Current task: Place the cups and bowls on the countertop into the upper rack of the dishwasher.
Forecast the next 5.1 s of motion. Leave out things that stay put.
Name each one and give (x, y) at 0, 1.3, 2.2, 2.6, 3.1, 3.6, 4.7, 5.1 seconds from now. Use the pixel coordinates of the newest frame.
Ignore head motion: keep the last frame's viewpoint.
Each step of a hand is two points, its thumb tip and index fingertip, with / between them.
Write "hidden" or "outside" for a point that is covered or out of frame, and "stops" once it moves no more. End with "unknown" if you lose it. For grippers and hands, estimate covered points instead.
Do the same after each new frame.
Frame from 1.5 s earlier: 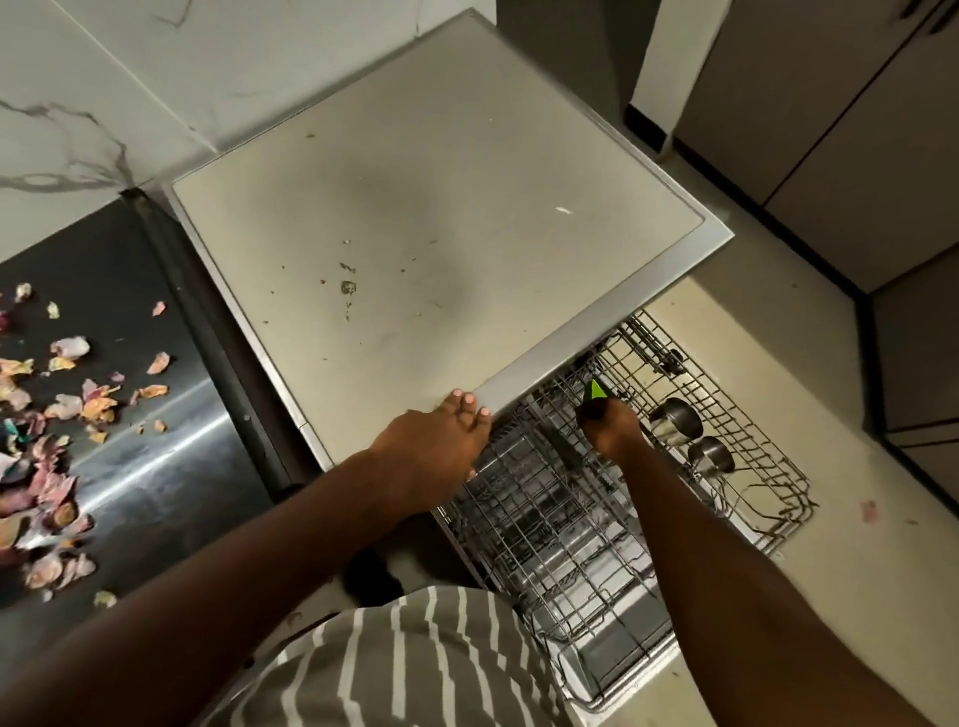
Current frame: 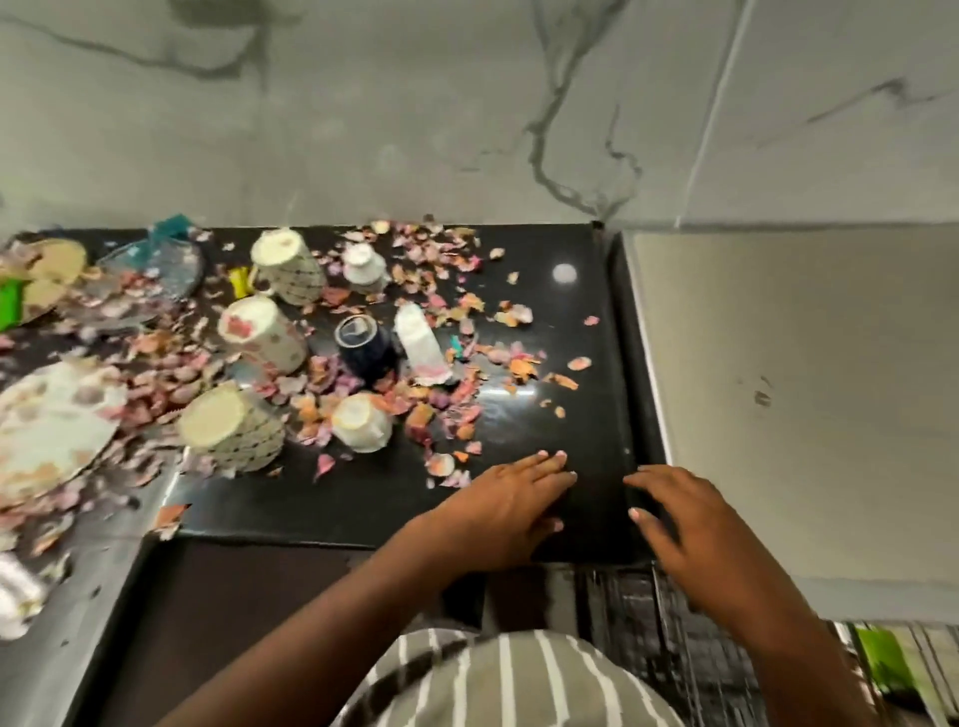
small white cup: (361, 423) (429, 444) (685, 549) (741, 603) outside outside hidden hidden
left hand: (557, 515)/(572, 462) (456, 450)/(432, 389) (715, 629)/(691, 519) (730, 667)/(743, 562) (801, 711)/(827, 611) (840, 718)/(826, 641) outside/(819, 664) (786, 704)/(809, 640)
right hand: (637, 518)/(625, 485) (522, 476)/(507, 446) (701, 579)/(699, 600) (777, 632)/(773, 661) outside outside outside (843, 693)/(830, 673)

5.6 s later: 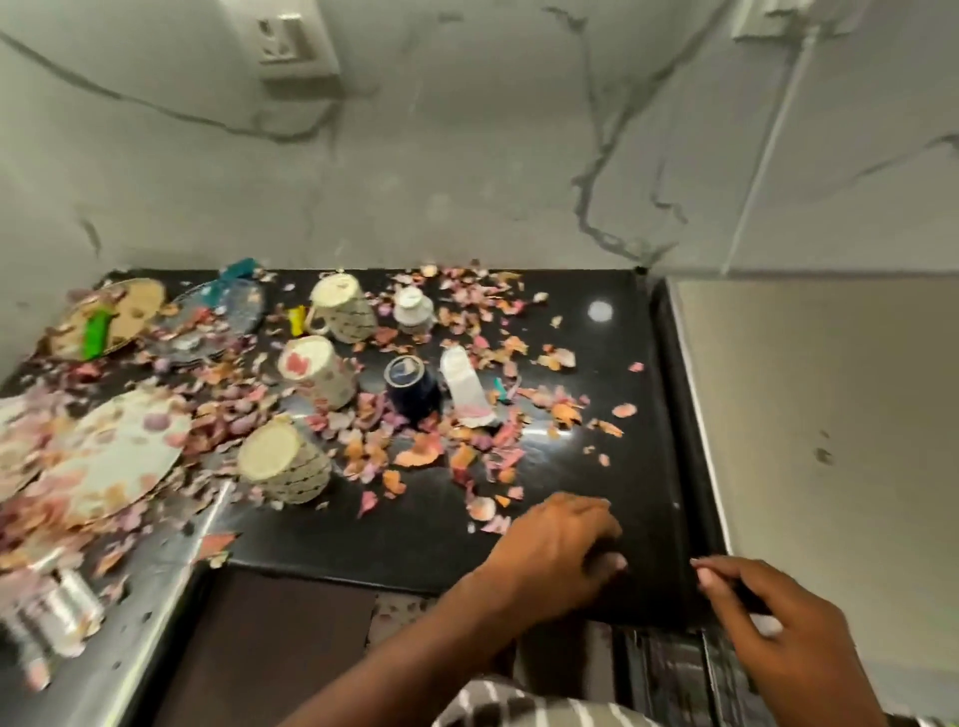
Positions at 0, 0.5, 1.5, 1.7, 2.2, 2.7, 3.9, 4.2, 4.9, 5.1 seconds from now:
dark blue cup: (412, 387) (415, 376) (637, 503) (712, 540) (765, 579) (745, 580) outside outside outside outside
left hand: (618, 557)/(615, 527) (429, 406)/(393, 346) (665, 558)/(649, 454) (718, 576)/(711, 483) (723, 553)/(714, 532) (650, 534)/(649, 436) outside/(932, 712) outside outside/(836, 665) outside/(834, 660)
right hand: (706, 591)/(695, 571) (619, 533)/(604, 513) (676, 538)/(645, 517) (749, 570)/(716, 536) (801, 599)/(759, 564) (788, 605)/(745, 575) outside outside outside outside

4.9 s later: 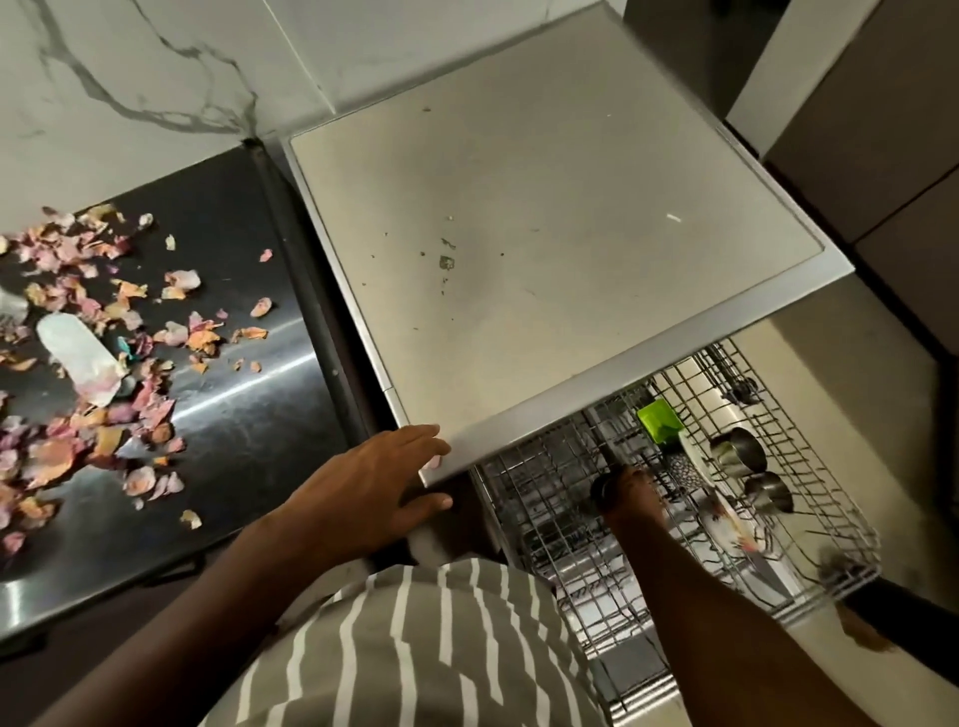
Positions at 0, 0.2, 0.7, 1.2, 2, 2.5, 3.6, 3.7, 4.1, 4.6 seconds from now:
white teacup with patterned rim: (9, 304) (9, 304) (9, 304) (9, 304) (9, 304) (26, 304) (371, 444) (415, 455) (528, 498) (645, 482)
left hand: (452, 498)/(454, 439) (454, 494)/(454, 436) (427, 475)/(430, 416) (298, 486)/(297, 433) (6, 429)/(8, 395) outside (311, 433)/(332, 444) (352, 450)/(369, 457) (487, 579)/(487, 574) (472, 494)/(480, 409)
right hand: (606, 485)/(619, 482) (609, 485)/(620, 475) (581, 483)/(585, 453) (373, 493)/(389, 501) (128, 502)/(133, 482) (150, 489)/(150, 469) (325, 474)/(369, 420) (365, 495)/(405, 446) (514, 525)/(545, 494) (640, 496)/(674, 476)

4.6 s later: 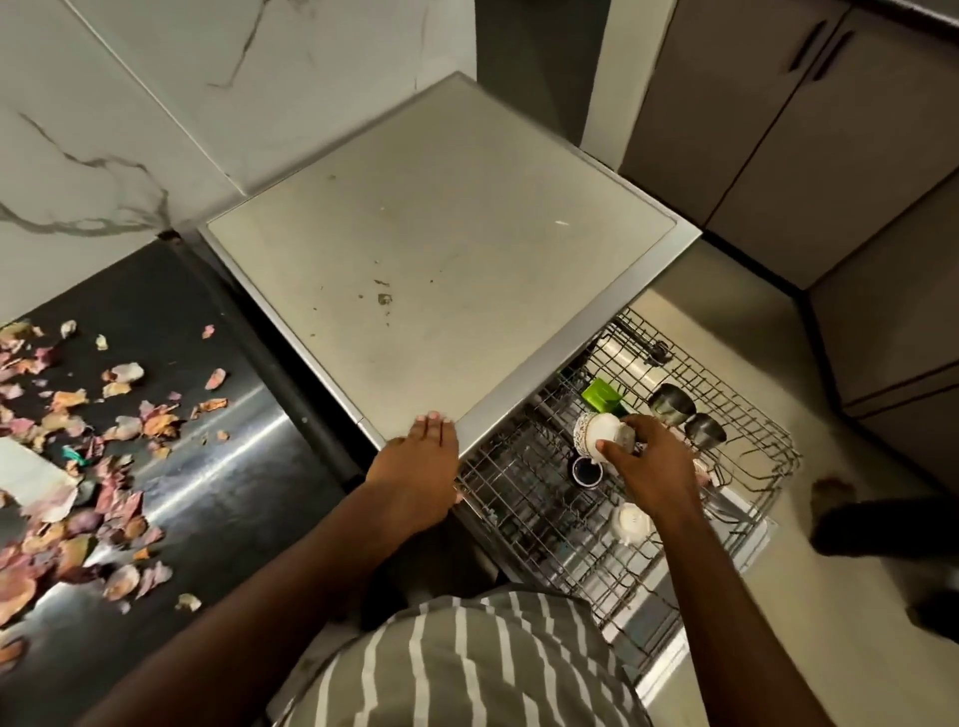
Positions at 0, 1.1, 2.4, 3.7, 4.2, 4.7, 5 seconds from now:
white teacup with patterned rim: (602, 438) (549, 434) (550, 443) stops
cream lattice-patterned mug: outside outside outside outside outside outside (80, 625)
left hand: (463, 488)/(449, 413) (452, 493)/(452, 408) (440, 499)/(450, 414) (18, 656)/outside outside outside (141, 655)/(28, 585)
right hand: (602, 447)/(623, 424) (557, 427)/(541, 406) (530, 433)/(532, 417) (209, 503)/(168, 507) (151, 541)/(106, 553) (83, 587)/(35, 591) (44, 709)/(17, 584)

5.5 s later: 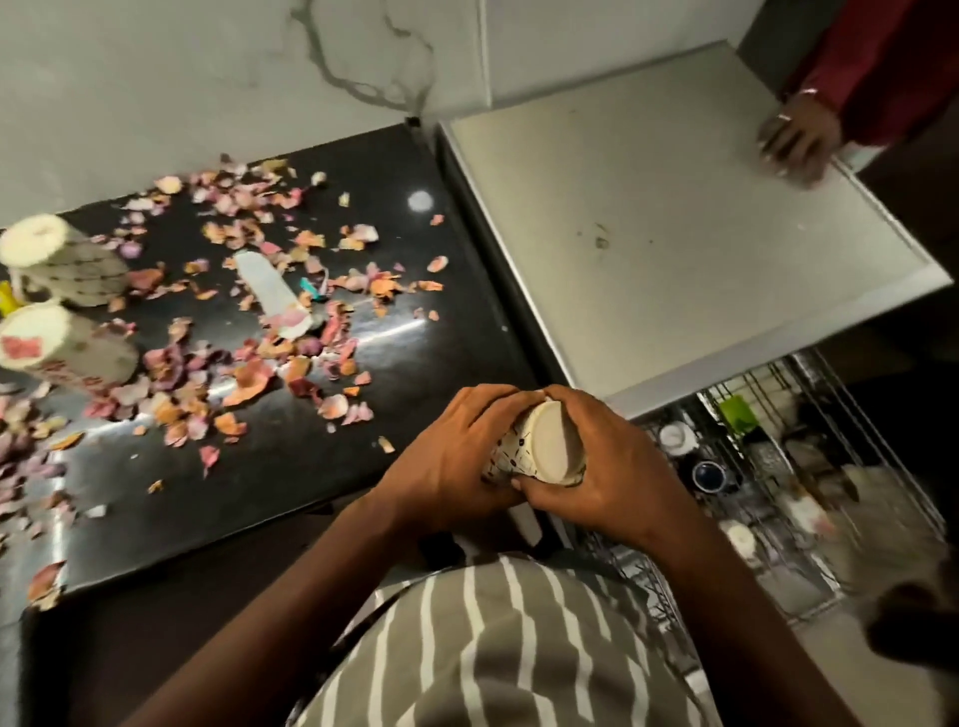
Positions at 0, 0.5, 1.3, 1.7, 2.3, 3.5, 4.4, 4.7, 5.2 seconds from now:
cream lattice-patterned mug: (536, 442) (720, 451) (688, 522) (679, 543) hidden hidden hidden hidden (701, 545)
white mug with red flowers: (66, 346) (66, 346) (66, 346) (66, 346) (66, 346) (66, 346) (191, 323) (317, 309) (594, 384)
left hand: (533, 486)/(535, 392) (594, 466)/(607, 399) (614, 461)/(621, 396) (611, 467)/(620, 398) (608, 473)/(620, 398) (227, 363)/(190, 334) (70, 306)/(173, 305) (272, 285)/(244, 271) (609, 434)/(603, 315)
right hand: (517, 487)/(539, 388) (704, 490)/(736, 410) (675, 550)/(697, 492) (685, 576)/(686, 522) (655, 534)/(678, 481) (426, 413)/(408, 381) (385, 387)/(372, 357) (432, 379)/(412, 345) (567, 405)/(587, 317)

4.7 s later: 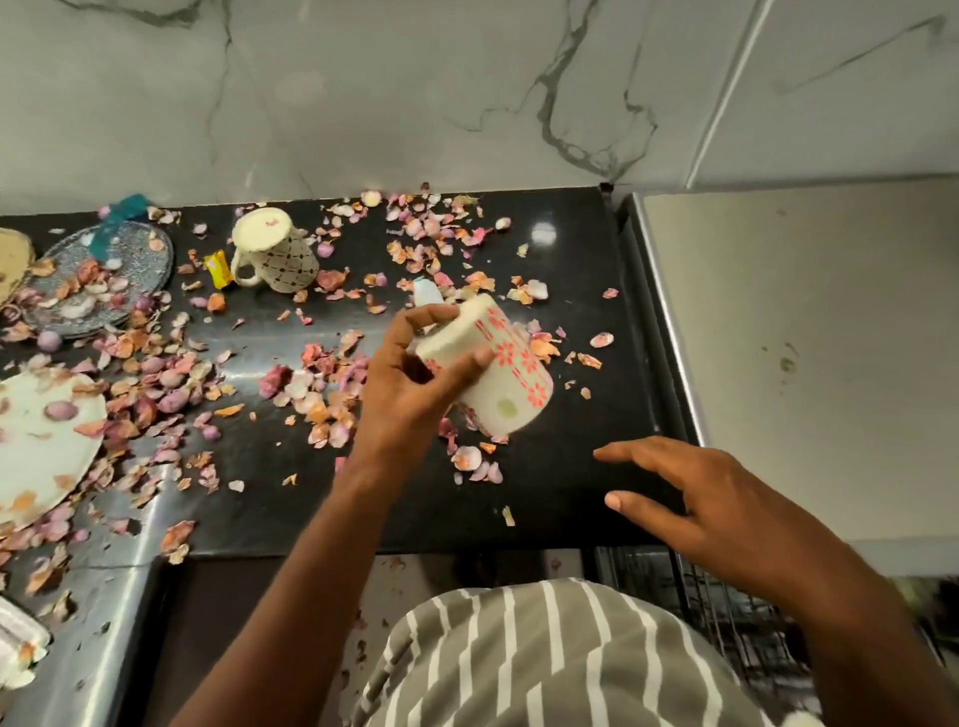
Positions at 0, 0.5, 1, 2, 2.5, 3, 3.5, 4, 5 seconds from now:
white mug with red flowers: (487, 364) (774, 548) (923, 691) (748, 652) (745, 653) (754, 661) (770, 673) (770, 673) hidden
left hand: (487, 355)/(454, 325) (821, 643)/(843, 495) (887, 703)/outside (754, 610)/(752, 511) (752, 593)/(744, 496) (752, 589)/(760, 495) (723, 572)/(738, 483) (617, 510)/(620, 422) (303, 250)/(244, 227)
right hand: (615, 497)/(595, 446) (790, 599)/(821, 490) outside (747, 683)/(755, 626) (734, 682)/(754, 618) (742, 687)/(776, 622) (790, 661)/(784, 598) (661, 543)/(650, 486) (561, 461)/(561, 404)

